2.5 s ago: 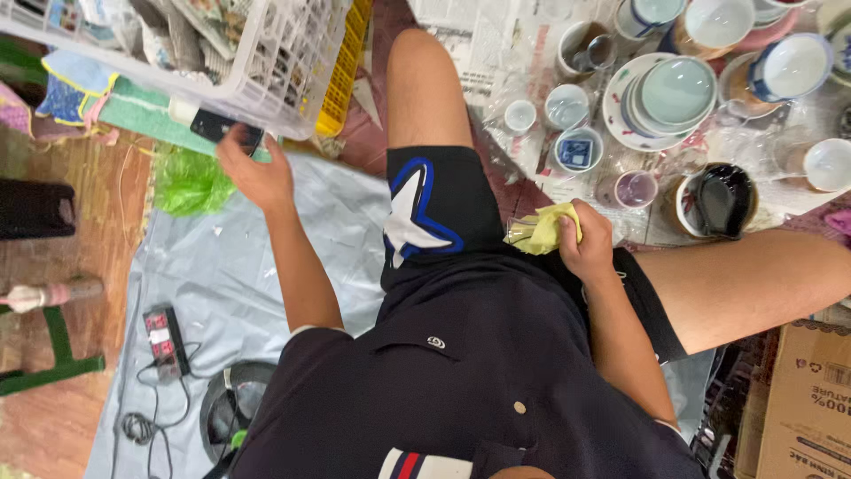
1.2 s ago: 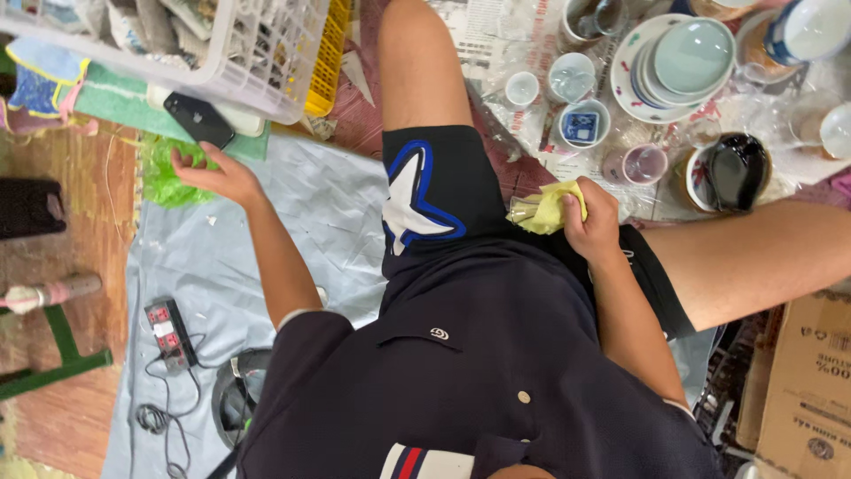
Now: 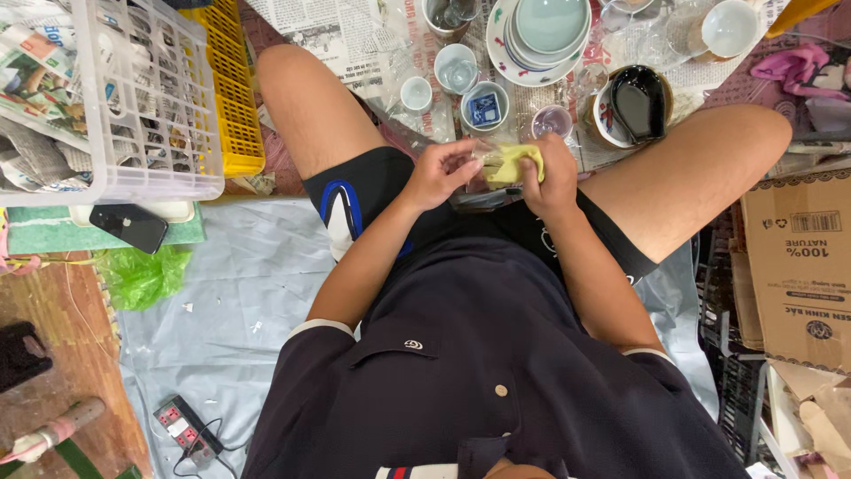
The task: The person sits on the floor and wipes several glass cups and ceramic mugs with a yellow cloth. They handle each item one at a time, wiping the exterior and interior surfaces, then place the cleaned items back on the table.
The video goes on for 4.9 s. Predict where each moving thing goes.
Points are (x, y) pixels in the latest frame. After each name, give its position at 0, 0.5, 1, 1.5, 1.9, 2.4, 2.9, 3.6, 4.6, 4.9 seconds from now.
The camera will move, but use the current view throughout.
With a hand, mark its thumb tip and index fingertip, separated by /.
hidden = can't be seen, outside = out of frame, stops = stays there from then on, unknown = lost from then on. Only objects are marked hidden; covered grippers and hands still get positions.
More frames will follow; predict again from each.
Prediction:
yellow cloth: (513, 164) (485, 198) (490, 181) (508, 172) (514, 177) (520, 167) (522, 162) (496, 150) (396, 148) (417, 156)
small clear glass: (484, 162) (473, 173) (474, 161) (484, 171) (486, 176) (487, 163) (486, 163) (335, 17) outside outside
left hand: (479, 164)/(489, 149) (487, 187)/(498, 153) (487, 167)/(490, 136) (479, 161)/(475, 178) (474, 161)/(476, 183) (490, 179)/(487, 166) (491, 183)/(492, 151) (330, 9)/outside outside outside
right hand: (524, 157)/(524, 148) (505, 159)/(478, 169) (488, 176)/(487, 151) (507, 168)/(518, 159) (532, 164)/(528, 151) (535, 150)/(530, 141) (534, 146)/(527, 143) (540, 121)/(508, 126) (431, 123)/(406, 141) (454, 129)/(426, 148)

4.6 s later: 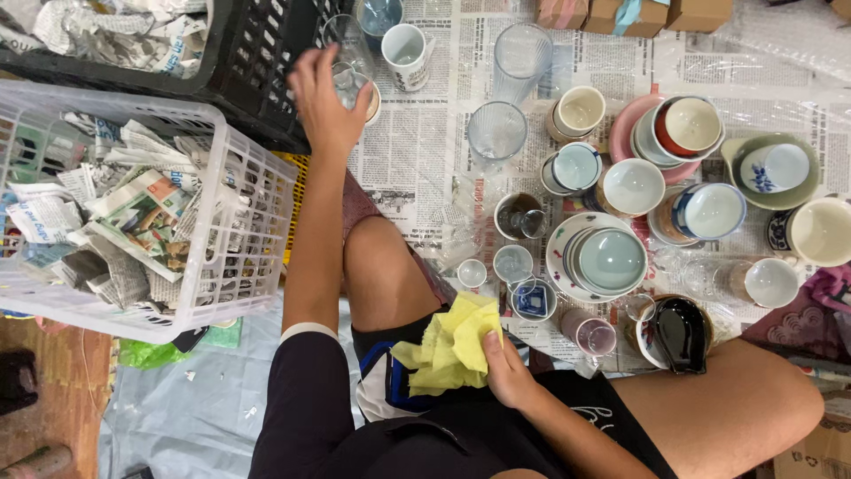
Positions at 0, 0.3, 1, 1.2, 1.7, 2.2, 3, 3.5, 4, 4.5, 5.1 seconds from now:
yellow cloth: (452, 343) (470, 350) (518, 371) (538, 367) (522, 438) (505, 426) (491, 412) (517, 388) (487, 417) (489, 405) (508, 395)
small clear glass: (348, 75) (341, 106) (341, 106) (341, 106) (341, 106) (341, 106) (341, 106) (341, 106) (341, 106) hidden hidden
tall ribbed clear glass: (496, 136) (496, 136) (438, 169) (416, 293) (493, 367) (494, 369) (484, 363) (491, 344) (467, 363) (484, 347) (494, 344)
left hand: (369, 83)/(338, 46) (473, 156)/(463, 88) (432, 207)/(412, 129) (382, 324)/(420, 248) (494, 383)/(517, 338) (497, 435)/(511, 361) (476, 431)/(522, 366) (505, 404)/(507, 330) (442, 424)/(503, 368) (473, 399)/(516, 339) (499, 400)/(517, 331)
right hand: (492, 333)/(462, 332) (512, 339)/(479, 339) (565, 378)/(530, 351) (591, 383)/(558, 350) outside/(538, 400) (490, 428)/(533, 369) (499, 444)/(485, 384) (499, 413)/(522, 370) (494, 450)/(470, 397) (486, 434)/(478, 387) (492, 419)/(514, 371)

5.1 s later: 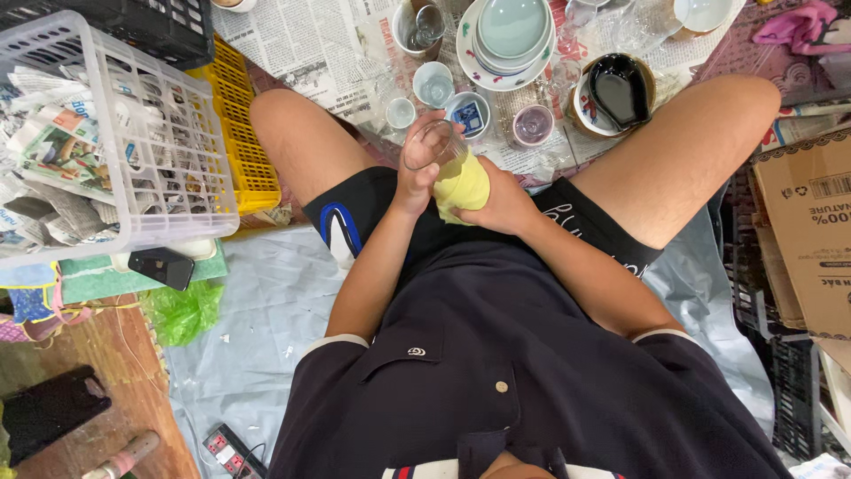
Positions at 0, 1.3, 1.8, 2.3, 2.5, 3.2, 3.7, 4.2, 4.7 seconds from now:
yellow cloth: (461, 188) (473, 186) (505, 158) (505, 168) (491, 170) (505, 146) (524, 135) (495, 181) (522, 134)
tall ribbed clear glass: (440, 154) (472, 188) (502, 167) (473, 165) (463, 166) (453, 148) (466, 147) (460, 157) (468, 140)
left hand: (437, 169)/(442, 112) (449, 201)/(469, 147) (461, 174)/(488, 189) (428, 155)/(462, 154) (416, 148)/(445, 159) (398, 137)/(413, 132) (429, 163)/(424, 128) (398, 131)/(440, 138) (425, 140)/(429, 129)
right hand: (452, 213)/(461, 165) (468, 218)/(466, 163) (496, 199)/(501, 154) (480, 191)/(518, 143) (482, 206)/(510, 157) (500, 172)/(491, 161) (526, 146)/(503, 145) (483, 196)/(484, 180) (523, 154)/(506, 143)

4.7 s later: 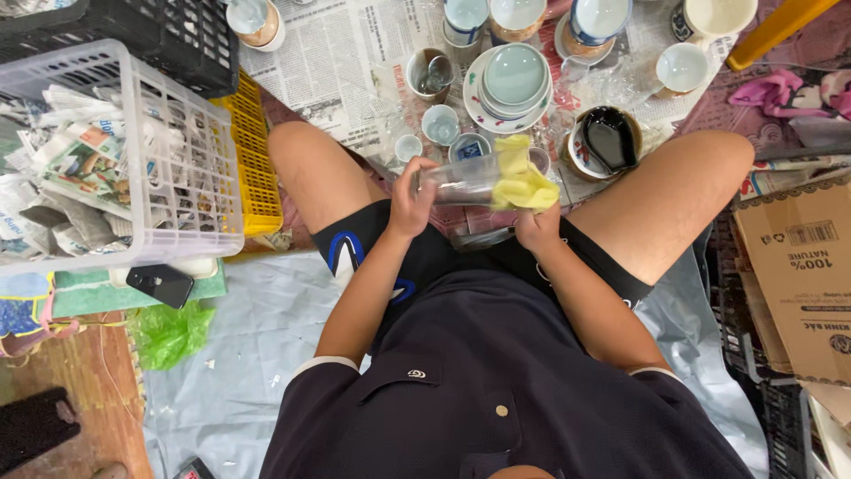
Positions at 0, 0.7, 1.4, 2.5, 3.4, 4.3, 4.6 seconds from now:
yellow cloth: (521, 177) (479, 222) (456, 211) (478, 204) (516, 191) (514, 180) (501, 211)
tall ribbed clear glass: (472, 181) (455, 199) (455, 187) (464, 192) (472, 196) (474, 229) (505, 198)
left hand: (433, 179)/(436, 169) (400, 170)/(424, 173) (396, 164)/(421, 173) (415, 177)/(431, 172) (438, 200)/(442, 177) (469, 229)/(482, 191) (456, 214)/(488, 213)
right hand: (522, 195)/(507, 185) (479, 249)/(476, 221) (494, 213)/(489, 198) (491, 227)/(490, 197) (526, 201)/(518, 189) (513, 205)/(544, 173) (495, 230)/(508, 184)

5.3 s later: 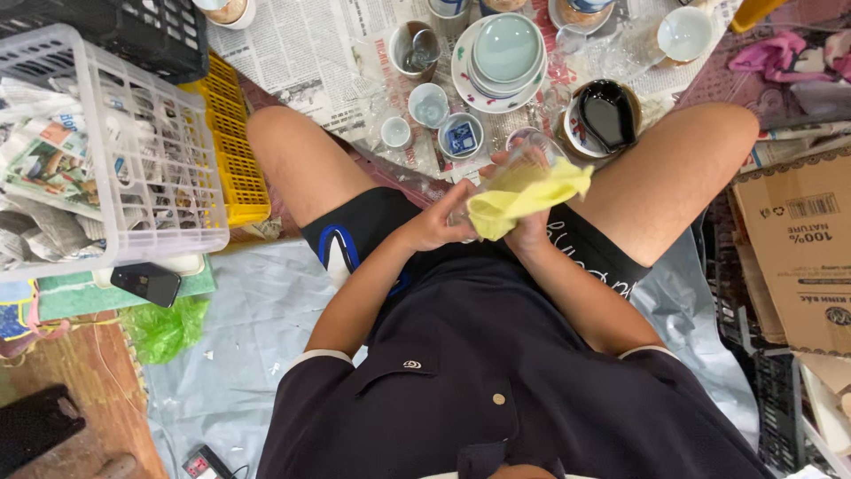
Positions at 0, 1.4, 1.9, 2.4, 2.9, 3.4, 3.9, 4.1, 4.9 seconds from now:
yellow cloth: (525, 196) (523, 184) (514, 168) (552, 180) (549, 175) (571, 173) (558, 175) (556, 175) (559, 206)
tall ribbed clear glass: (509, 177) (486, 185) (495, 188) (505, 206) (507, 192) (519, 182) (514, 185) (513, 187) (509, 196)
left hand: (480, 234)/(484, 200) (466, 251)/(485, 184) (479, 245)/(478, 188) (468, 243)/(496, 220) (489, 241)/(488, 190) (479, 225)/(484, 187) (472, 205)/(485, 181) (479, 211)/(484, 177) (483, 230)/(478, 176)
right hand: (530, 202)/(523, 143) (501, 206)/(561, 145) (503, 215)/(507, 160) (542, 222)/(517, 154) (519, 215)/(514, 146) (559, 200)/(551, 129) (556, 201)/(555, 129) (553, 199)/(553, 130) (539, 195)/(559, 138)

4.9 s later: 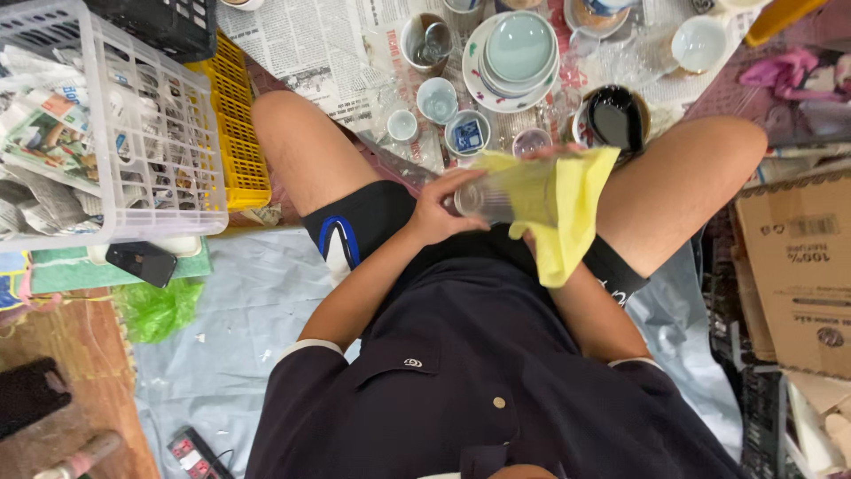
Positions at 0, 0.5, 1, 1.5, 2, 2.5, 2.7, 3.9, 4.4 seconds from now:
yellow cloth: (561, 206) (548, 214) (540, 211) (469, 217) (462, 209) (460, 224) (461, 219) (469, 214) (470, 232)
tall ribbed clear glass: (512, 194) (520, 206) (525, 209) (451, 204) (443, 186) (425, 192) (428, 187) (441, 193) (441, 203)
left hand: (484, 228)/(481, 172) (456, 224)/(489, 208) (460, 196)/(473, 181) (433, 232)/(473, 164) (446, 203)/(455, 150) (394, 206)/(432, 146) (403, 206)/(436, 144) (435, 224)/(449, 153) (419, 228)/(456, 162)
right hand: (542, 195)/(564, 138) (475, 250)/(489, 183) (484, 243)/(489, 195) (473, 257)/(442, 225) (448, 243)/(447, 186) (468, 265)/(436, 245) (467, 257)/(440, 237) (461, 241)/(463, 192) (473, 268)/(448, 241)

